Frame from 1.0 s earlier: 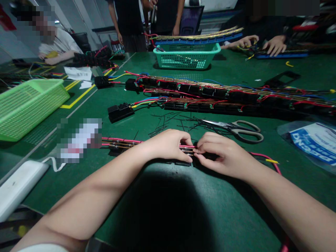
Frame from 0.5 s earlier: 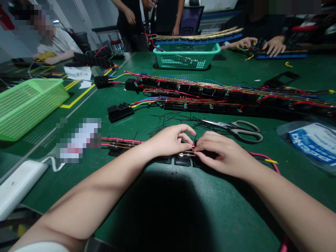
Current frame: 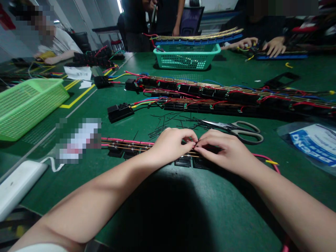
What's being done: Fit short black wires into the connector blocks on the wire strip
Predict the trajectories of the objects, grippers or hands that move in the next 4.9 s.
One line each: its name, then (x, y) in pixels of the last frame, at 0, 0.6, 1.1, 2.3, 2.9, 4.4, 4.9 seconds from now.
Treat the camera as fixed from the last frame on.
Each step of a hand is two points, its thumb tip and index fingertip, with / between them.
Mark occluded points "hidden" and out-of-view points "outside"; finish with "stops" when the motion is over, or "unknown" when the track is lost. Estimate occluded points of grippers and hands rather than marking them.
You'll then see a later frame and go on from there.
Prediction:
right hand: (197, 148)/(196, 150) (198, 147)/(199, 149) (198, 146)/(198, 150) (198, 145)/(200, 146) (198, 145)/(200, 146) (202, 139)/(202, 142) (203, 135)/(204, 138)

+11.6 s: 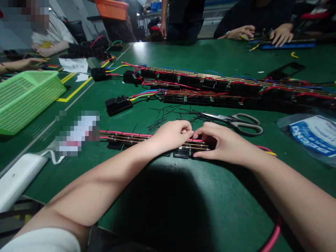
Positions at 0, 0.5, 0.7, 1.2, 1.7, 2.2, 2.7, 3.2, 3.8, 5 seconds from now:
left hand: (192, 133)/(190, 136) (189, 127)/(188, 129) (172, 116)/(173, 117) (168, 127)/(168, 126) (168, 124)/(168, 126) (184, 122)/(185, 122) (196, 133)/(196, 134) (203, 137)/(199, 134) (197, 135)/(198, 134) (205, 157)/(195, 138)
right hand: (194, 155)/(194, 140) (195, 155)/(194, 141) (195, 155)/(195, 141) (195, 156)/(195, 141) (196, 157)/(195, 142) (197, 147)/(198, 142) (201, 136)/(197, 134) (204, 134)/(201, 138) (204, 132)/(204, 135) (205, 128)/(207, 130)

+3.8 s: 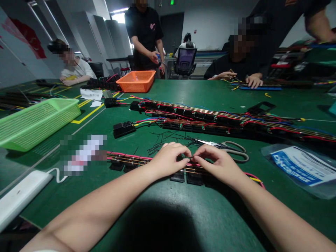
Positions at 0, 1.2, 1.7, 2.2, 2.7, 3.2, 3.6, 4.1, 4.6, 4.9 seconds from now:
wire strip with black connector blocks and red cable: (178, 174) (182, 169) (183, 169) (179, 164) (181, 166) stops
left hand: (189, 159)/(190, 158) (196, 180)/(188, 161) (188, 178)/(186, 164) (178, 173)/(178, 161) (194, 181)/(190, 159) (191, 175)/(192, 162) (191, 175)/(192, 162) (192, 174)/(192, 163) (193, 175)/(192, 163) (195, 177)/(194, 164)
right hand: (194, 157)/(195, 159) (194, 153)/(196, 155) (194, 154)/(196, 156) (195, 151)/(195, 154) (200, 148)/(202, 150) (212, 152)/(213, 153) (211, 151)/(212, 153) (213, 154)/(213, 155) (209, 155)/(210, 155) (205, 158)/(206, 158)

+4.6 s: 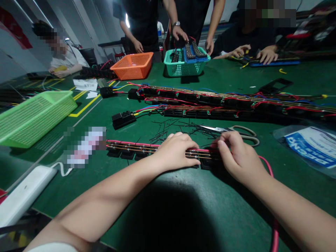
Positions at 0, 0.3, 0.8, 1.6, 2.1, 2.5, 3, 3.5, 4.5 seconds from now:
right hand: (218, 142)/(219, 142) (213, 145)/(214, 145) (213, 146)/(214, 146) (216, 148)/(216, 149) (216, 148)/(215, 150) (208, 158)/(207, 159) (206, 161)/(205, 162) (206, 161)/(205, 161) (205, 160)/(204, 159)

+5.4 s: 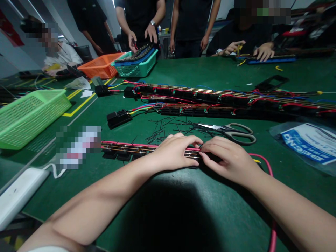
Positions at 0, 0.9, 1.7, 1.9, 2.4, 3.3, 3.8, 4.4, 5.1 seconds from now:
right hand: (203, 154)/(199, 155) (203, 148)/(203, 151) (204, 149)/(204, 152) (203, 150)/(203, 153) (204, 149)/(205, 152) (205, 149)/(203, 150) stops

